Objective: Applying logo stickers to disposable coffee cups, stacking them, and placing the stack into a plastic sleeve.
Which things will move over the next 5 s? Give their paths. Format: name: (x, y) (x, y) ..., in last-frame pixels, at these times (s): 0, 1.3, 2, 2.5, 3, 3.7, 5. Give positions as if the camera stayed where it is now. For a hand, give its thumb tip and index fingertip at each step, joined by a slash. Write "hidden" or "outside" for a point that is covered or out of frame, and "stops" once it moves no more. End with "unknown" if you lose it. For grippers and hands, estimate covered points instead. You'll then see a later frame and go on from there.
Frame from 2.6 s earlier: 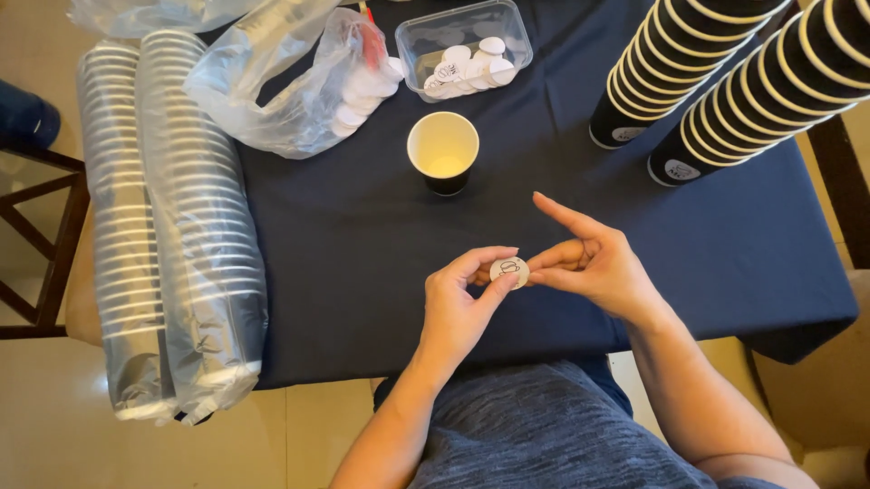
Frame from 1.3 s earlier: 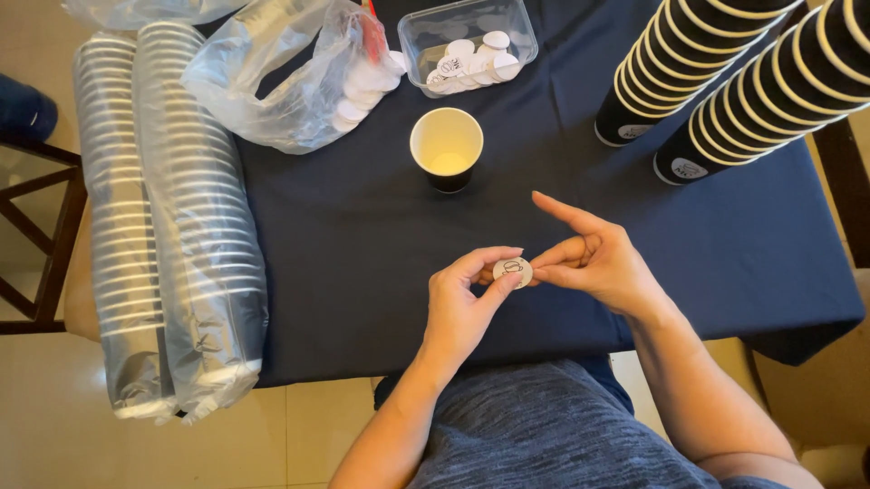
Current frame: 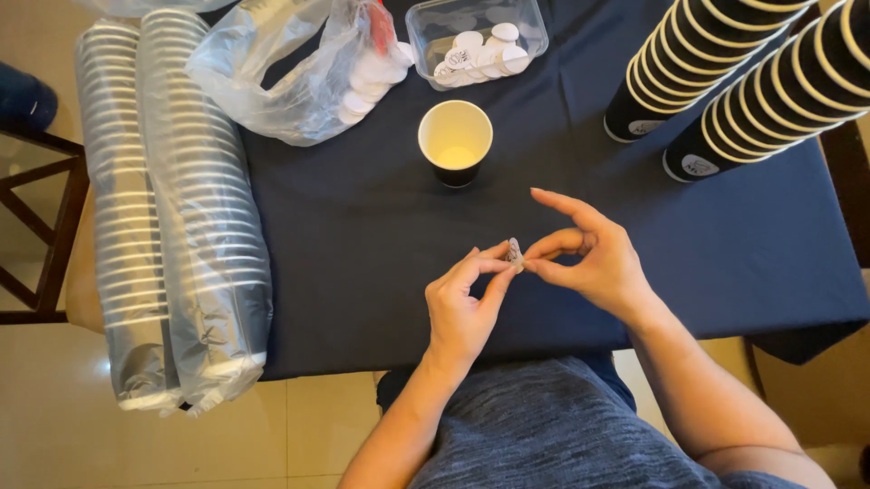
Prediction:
round white logo sticker: (515, 254) (480, 256) (502, 262) (531, 220) (535, 222) (514, 218) (516, 215)
black paper coffee cup: (455, 143) (455, 143) (455, 143) (455, 143) (473, 171) (500, 199) (505, 200)
left hand: (518, 265)/(511, 267) (481, 275)/(504, 291) (523, 291)/(529, 310) (472, 194)/(389, 119) (490, 195)/(458, 137) (493, 194)/(454, 140) (520, 205)/(473, 151)
right hand: (529, 270)/(532, 193) (473, 85)/(481, 88) (513, 272)/(514, 271) (546, 221)/(549, 221) (550, 219)/(550, 227) (529, 213)/(533, 217) (529, 211)/(532, 218)

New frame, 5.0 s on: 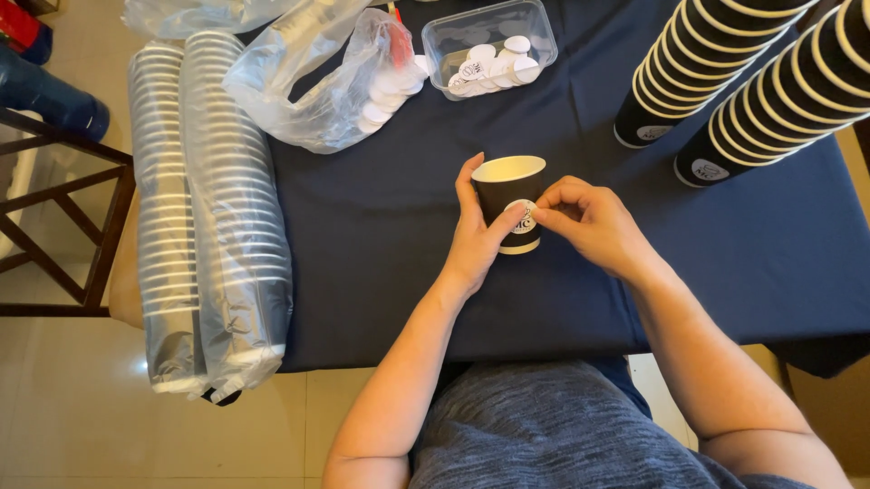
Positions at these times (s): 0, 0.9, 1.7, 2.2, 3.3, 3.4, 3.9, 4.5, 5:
round white logo sticker: (522, 216) (527, 219) (533, 219) (537, 225) hidden hidden hidden hidden hidden
black paper coffee cup: (511, 201) (515, 201) (523, 207) (532, 211) (657, 113) outside outside outside hidden
stack of black logo cups: (691, 65) (691, 65) (691, 65) (691, 65) (691, 65) (691, 65) (691, 65) (632, 63) (560, 150)
left hand: (525, 206)/(482, 155) (531, 210)/(489, 159) (519, 207)/(489, 156) (519, 209)/(499, 159) (531, 205)/(511, 145) (536, 202)/(518, 145) (552, 213)/(536, 156) (583, 177)/(537, 94) (571, 248)/(535, 164)
right hand: (535, 213)/(538, 219) (533, 215)/(547, 217) (534, 234)/(566, 151) (539, 213)/(558, 172) (685, 159)/(683, 146) (833, 44)/(832, 42) unknown

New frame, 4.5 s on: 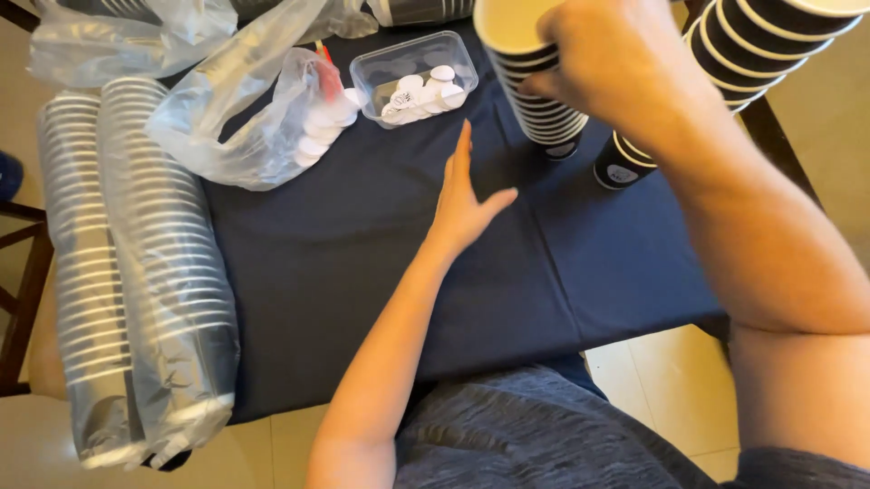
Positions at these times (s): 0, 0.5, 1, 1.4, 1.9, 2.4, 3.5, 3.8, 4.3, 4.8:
stack of black logo cups: (541, 88) (489, 170) (449, 253) (461, 260) (467, 260) (469, 259) (461, 253) stops
left hand: (515, 192)/(464, 120) (510, 260)/(469, 184) (466, 334)/(429, 238) (474, 342)/(438, 244) (479, 343)/(440, 237) (480, 339)/(442, 235) (481, 330)/(437, 236) (485, 331)/(437, 235) stops
right hand: (528, 85)/(574, 57) (481, 99)/(490, 61) (490, 169)/(478, 128) (488, 147)/(490, 142) (481, 182)/(486, 145) (476, 209)/(483, 133) (469, 244)/(496, 128) (467, 255)/(503, 128) (468, 272)/(501, 140) (475, 296)/(507, 155)

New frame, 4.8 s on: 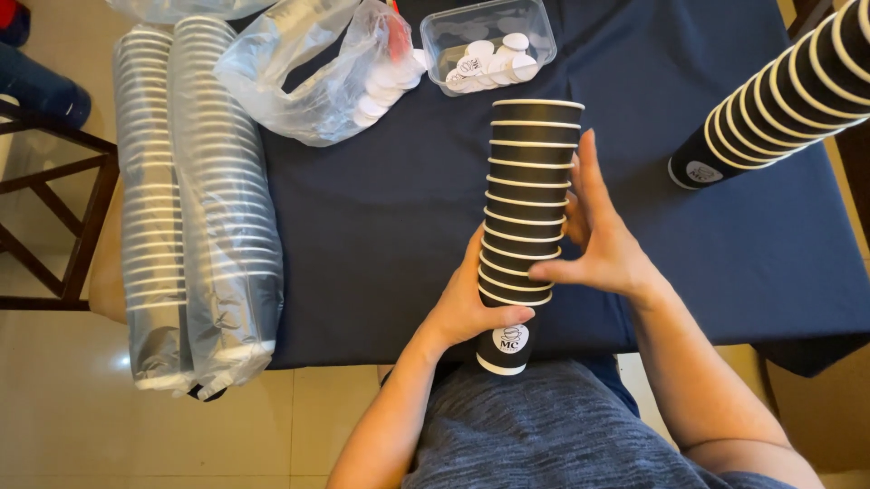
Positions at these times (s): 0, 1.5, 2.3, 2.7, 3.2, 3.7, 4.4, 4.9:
stack of black logo cups: (523, 232) (430, 142) (461, 217) stops
stack of black logo cups: (778, 106) (822, 81) (560, 218) (571, 214) (576, 233) stops
left hand: (538, 318)/(495, 212) (485, 232)/(421, 154) (496, 256)/(422, 197) (593, 342)/(535, 246) (568, 356)/(519, 255) stops
right hand: (528, 283)/(588, 136) (731, 124)/outside (553, 239)/(553, 218) (570, 241)/(570, 217) (664, 124)/(631, 104) (620, 121)/(631, 123) (603, 149)/(625, 121) (598, 173)/(621, 109)

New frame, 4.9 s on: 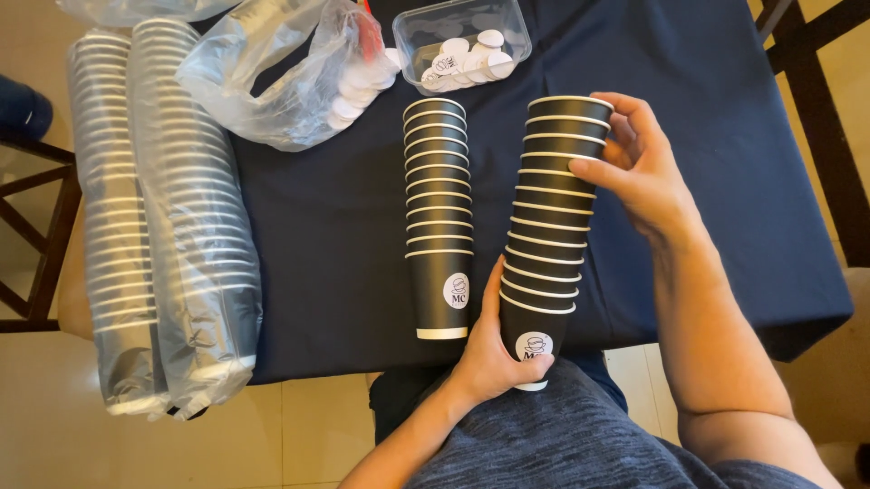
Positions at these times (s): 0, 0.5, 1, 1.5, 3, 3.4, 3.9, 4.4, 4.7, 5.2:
stack of black logo cups: (551, 232) (550, 231) (548, 229) (553, 231) (555, 220) (548, 217) (581, 201) (615, 191) (608, 165) (554, 155)
empty clear plastic sleeve: (266, 86) (266, 86) (266, 86) (266, 86) (266, 86) (266, 86) (266, 86) (266, 86) (266, 86) (258, 40)
left hand: (550, 354)/(501, 255) (551, 353)/(502, 255) (550, 352)/(501, 253) (552, 354)/(505, 254) (553, 348)/(502, 247) (551, 343)/(498, 244) (568, 362)/(516, 229) (335, 134)/(311, 79) (290, 142)/(282, 60) (295, 84)/(298, 74)
right hand: (572, 168)/(593, 104) (567, 190)/(604, 84) (560, 212)/(611, 96) (561, 232)/(618, 111) (547, 283)/(621, 150) (544, 293)/(614, 162) (584, 286)/(612, 165) (619, 215)/(596, 188) (599, 187)/(610, 150) (537, 161)/(584, 81)

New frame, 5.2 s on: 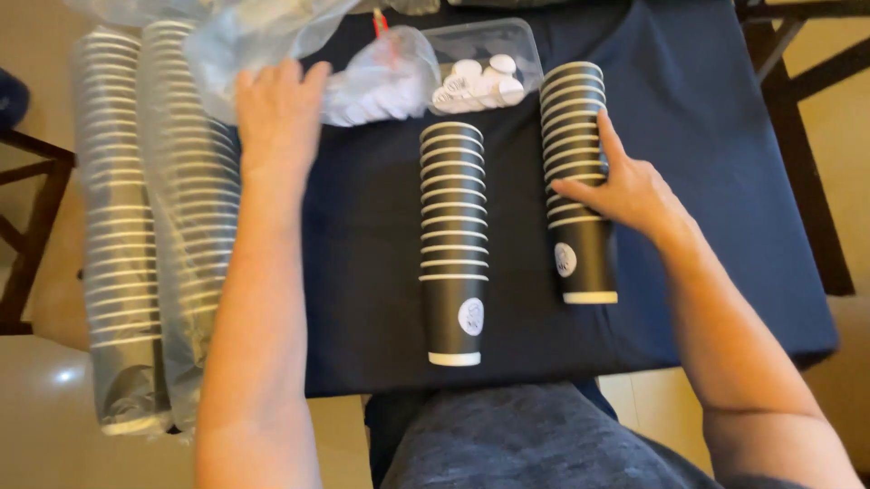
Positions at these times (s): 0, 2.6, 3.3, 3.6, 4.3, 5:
stack of black logo cups: (578, 183) (584, 166) stops
empty clear plastic sleeve: (299, 54) (313, 50) (286, 70) (284, 63) (268, 123) (279, 168)
right hand: (557, 187)/(605, 113) (402, 48)/(376, 52) (356, 17)/(317, 106) (363, 37)/(351, 102) (399, 94)/(386, 100) (431, 184)/(466, 136)

